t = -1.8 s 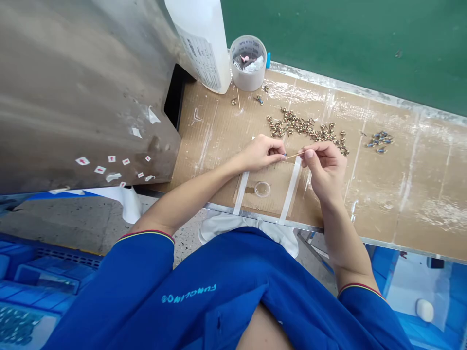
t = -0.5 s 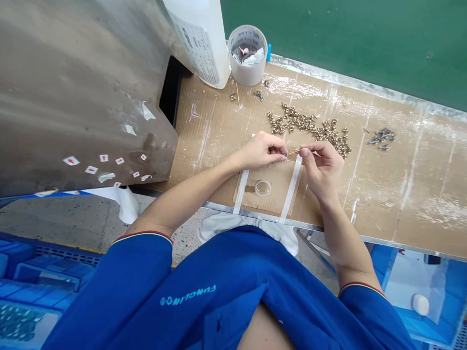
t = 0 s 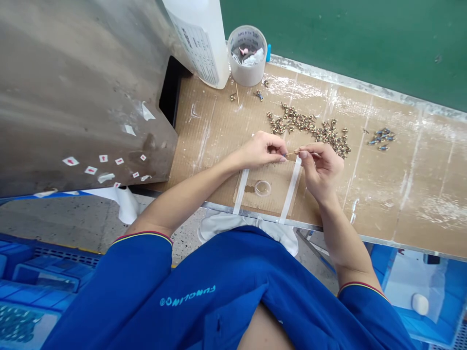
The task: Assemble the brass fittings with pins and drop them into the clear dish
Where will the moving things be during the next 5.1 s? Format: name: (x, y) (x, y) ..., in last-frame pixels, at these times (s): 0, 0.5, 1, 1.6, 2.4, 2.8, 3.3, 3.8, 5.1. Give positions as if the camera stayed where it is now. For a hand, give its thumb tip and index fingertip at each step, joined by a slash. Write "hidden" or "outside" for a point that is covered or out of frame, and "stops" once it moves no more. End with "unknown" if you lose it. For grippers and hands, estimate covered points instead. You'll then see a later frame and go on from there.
thin wooden toothpick: (294, 154) (270, 182) (293, 139) (289, 133) hidden hidden hidden hidden hidden
small blue-grey pin: (285, 157) (282, 156) (280, 145) (281, 144) (280, 143) (278, 146) (278, 148) (277, 152) (282, 144)
small brass fitting: hidden hidden hidden (292, 129) (285, 140) (283, 143) (282, 145) (281, 148) (285, 142)
left hand: (285, 162)/(284, 160) (279, 157)/(281, 158) (281, 149)/(276, 149) (283, 148)/(274, 149) (277, 146)/(270, 150) (278, 147)/(270, 152) (279, 149)/(270, 153) (277, 153)/(269, 157) (283, 147)/(278, 152)
right hand: (303, 151)/(298, 152) (272, 182)/(271, 186) (294, 140)/(290, 136) (292, 129)/(289, 133) (286, 134)/(285, 139) (282, 141)/(283, 144) (279, 143)/(281, 148) (277, 150)/(281, 153) (286, 141)/(287, 146)

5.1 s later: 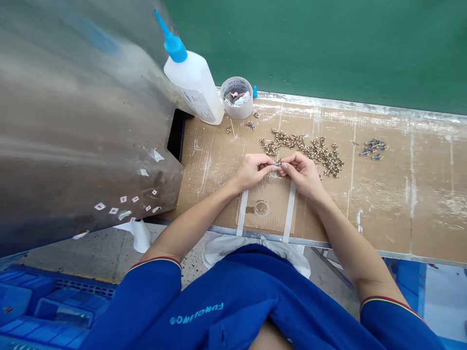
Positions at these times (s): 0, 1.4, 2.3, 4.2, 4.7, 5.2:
right hand: (278, 164)/(281, 166) (280, 165)/(282, 168) (271, 170)/(280, 173) (387, 142)/(384, 146) (374, 141)/(373, 145) (361, 142)/(362, 147)

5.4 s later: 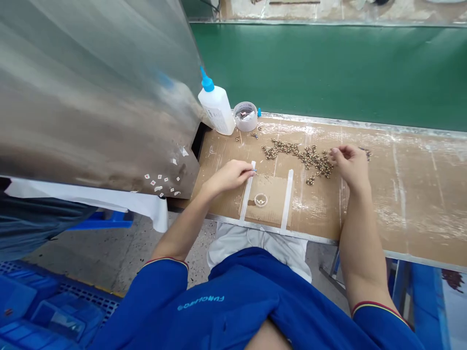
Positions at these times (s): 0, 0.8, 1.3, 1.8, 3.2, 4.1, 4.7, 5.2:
thin wooden toothpick: (329, 153) (306, 153) (262, 194) (261, 194) (262, 194) (284, 166) stops
small blue-grey pin: (253, 171) (264, 163) (270, 158) (272, 163) (276, 168) (279, 172) stops
left hand: (253, 173)/(245, 181) (267, 165)/(270, 169) (266, 162)/(269, 164) (269, 164)/(272, 168) (275, 170)/(278, 173) (279, 175)/(279, 176) stops
right hand: (330, 150)/(330, 154) (305, 151)/(306, 159) (259, 193)/(261, 195) (259, 195)/(262, 199) (262, 194)/(264, 200) (285, 160)/(288, 166) (282, 163)/(285, 168) (282, 165)/(283, 171)

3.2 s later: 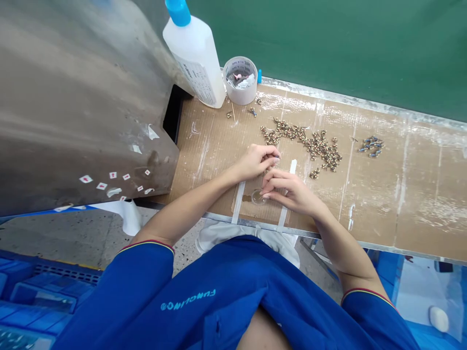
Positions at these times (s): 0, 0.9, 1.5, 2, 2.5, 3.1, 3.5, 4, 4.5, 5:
thin wooden toothpick: (262, 194) (289, 159) (287, 159) (288, 160) (269, 184) (261, 194) (277, 153) (276, 159) (276, 159) hidden
small blue-grey pin: (277, 158) (280, 164) (280, 163) (281, 163) (272, 155) (264, 141) (263, 141) (263, 141) (256, 151) (273, 155)
left hand: (276, 161)/(278, 164) (280, 167)/(281, 169) (279, 167)/(281, 169) (278, 167)/(283, 168) (271, 157)/(276, 157) (266, 143)/(265, 141) (264, 143)/(264, 143) (264, 144)/(264, 143) (258, 155)/(256, 154) (269, 157)/(271, 161)
right hand: (262, 195)/(263, 201) (293, 152)/(293, 158) (289, 157)/(289, 161) (288, 159)/(287, 164) (274, 184)/(274, 188) (259, 192)/(257, 190) (276, 150)/(273, 145) (280, 153)/(277, 153) (280, 155)/(279, 157) (275, 148)/(278, 152)

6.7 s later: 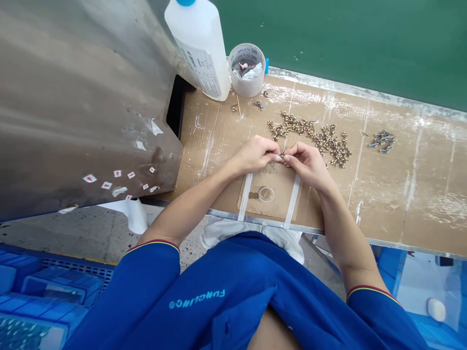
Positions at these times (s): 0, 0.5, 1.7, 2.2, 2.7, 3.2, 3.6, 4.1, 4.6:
right hand: (279, 158)/(284, 160) (278, 155)/(284, 159) (278, 155)/(287, 159) (285, 149)/(285, 151) (284, 151)/(286, 153) (278, 154)/(286, 157) (278, 153)/(284, 157) (285, 151)/(284, 154) (277, 153)/(285, 158)

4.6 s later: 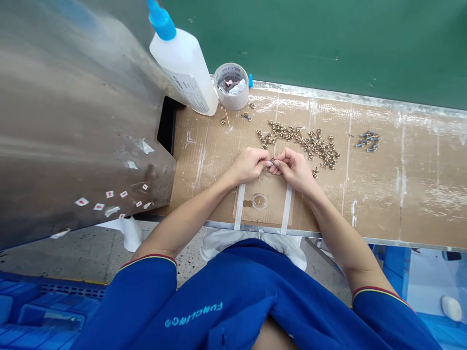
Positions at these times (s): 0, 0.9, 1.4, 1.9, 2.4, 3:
small blue-grey pin: (271, 162) (272, 158) (272, 157) (273, 157) (273, 159) (298, 145)
small brass fitting: (273, 160) (274, 155) (275, 155) (275, 155) (276, 156) (299, 142)
right hand: (267, 161)/(276, 164) (274, 156)/(274, 158) (274, 155)/(271, 158) (279, 151)/(272, 154) (280, 151)/(273, 156) (302, 138)/(297, 144)

